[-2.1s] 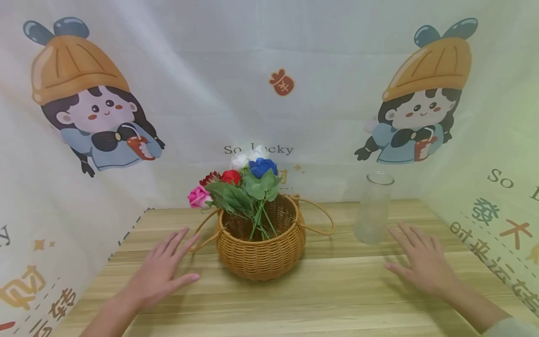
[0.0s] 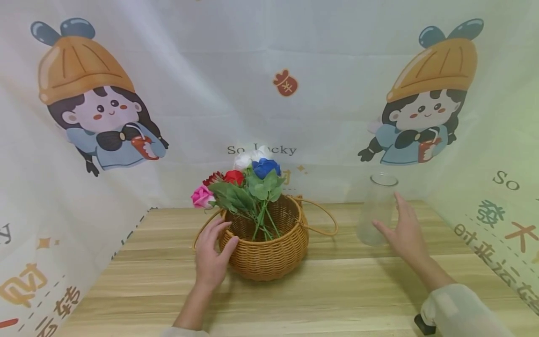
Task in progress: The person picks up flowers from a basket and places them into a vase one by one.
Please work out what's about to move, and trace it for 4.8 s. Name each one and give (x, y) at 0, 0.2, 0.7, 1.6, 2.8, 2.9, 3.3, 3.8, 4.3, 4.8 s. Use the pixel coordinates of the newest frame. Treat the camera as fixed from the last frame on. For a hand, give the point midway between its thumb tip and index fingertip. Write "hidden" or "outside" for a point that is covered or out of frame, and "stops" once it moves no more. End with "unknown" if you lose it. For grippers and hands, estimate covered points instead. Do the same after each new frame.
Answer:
frosted glass vase: (377, 210) (377, 210) (377, 210) (377, 209) (365, 217) (364, 217) (359, 219) (355, 220) (353, 220) (351, 218)
right hand: (370, 203) (370, 203) (371, 197) (373, 195) (361, 203) (361, 203) (357, 204) (354, 205) (353, 206) (354, 214)

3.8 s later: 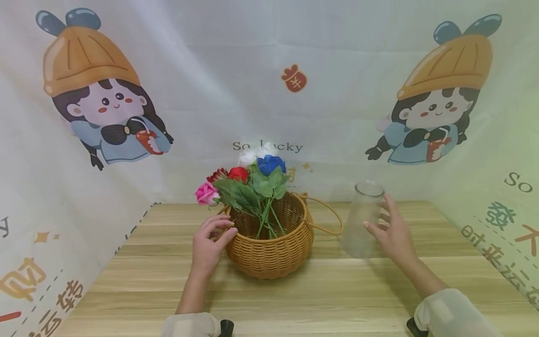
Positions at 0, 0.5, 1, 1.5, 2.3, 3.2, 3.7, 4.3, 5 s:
right hand: (360, 205) (359, 206) (360, 213) (330, 213) (280, 198) (255, 197) (258, 201) (256, 204) (257, 198)

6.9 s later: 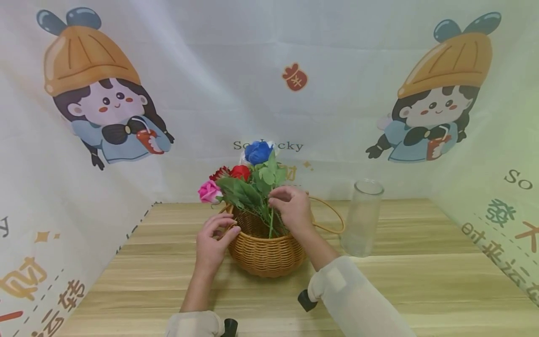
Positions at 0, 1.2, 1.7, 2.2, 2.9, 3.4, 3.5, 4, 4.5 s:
blue rose: (264, 164) (283, 155) (317, 133) (344, 103) (398, 83) (395, 97) (391, 107) (373, 132) (369, 147)
right hand: (263, 196) (274, 189) (296, 171) (321, 148) (365, 131) (368, 141) (366, 148) (363, 165) (363, 173)

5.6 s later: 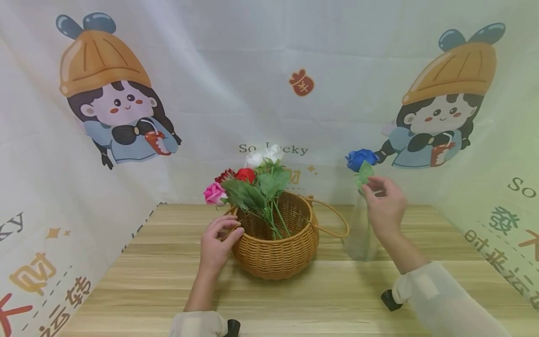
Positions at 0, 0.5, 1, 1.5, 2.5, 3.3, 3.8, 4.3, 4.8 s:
right hand: (353, 180) (342, 181) (314, 186) (289, 190) (274, 197) (269, 210) (269, 209) (271, 206) (273, 203)

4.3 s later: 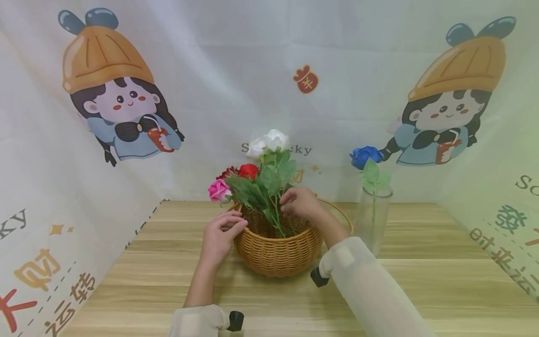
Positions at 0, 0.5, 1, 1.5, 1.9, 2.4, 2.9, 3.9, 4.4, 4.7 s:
white rose: (277, 149) (278, 146) (284, 143) (289, 144) (286, 144) (282, 144) (268, 138) (268, 94) (263, 117) (278, 146)
white rose: (259, 152) (258, 149) (263, 141) (266, 141) (263, 141) (262, 144) (278, 139) (274, 111) (266, 132) (238, 157)
right hand: (274, 204) (276, 201) (276, 198) (281, 195) (279, 195) (279, 196) (279, 191) (280, 162) (286, 177) (294, 188)

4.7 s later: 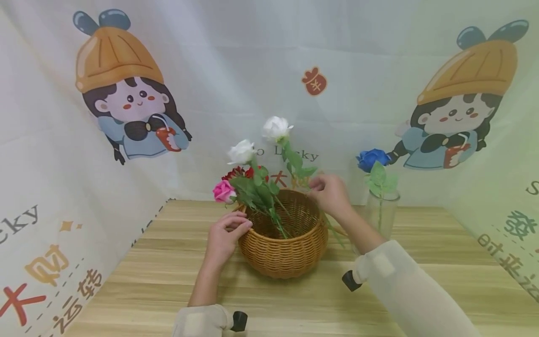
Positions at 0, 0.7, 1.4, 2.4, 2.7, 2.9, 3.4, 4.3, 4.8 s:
white rose: (286, 147) (308, 150) (333, 136) (397, 75) (424, 70) (419, 78) (399, 112) (376, 138) (368, 145)
right hand: (300, 189) (314, 196) (331, 186) (372, 142) (384, 136) (383, 142) (374, 163) (369, 178) (370, 178)

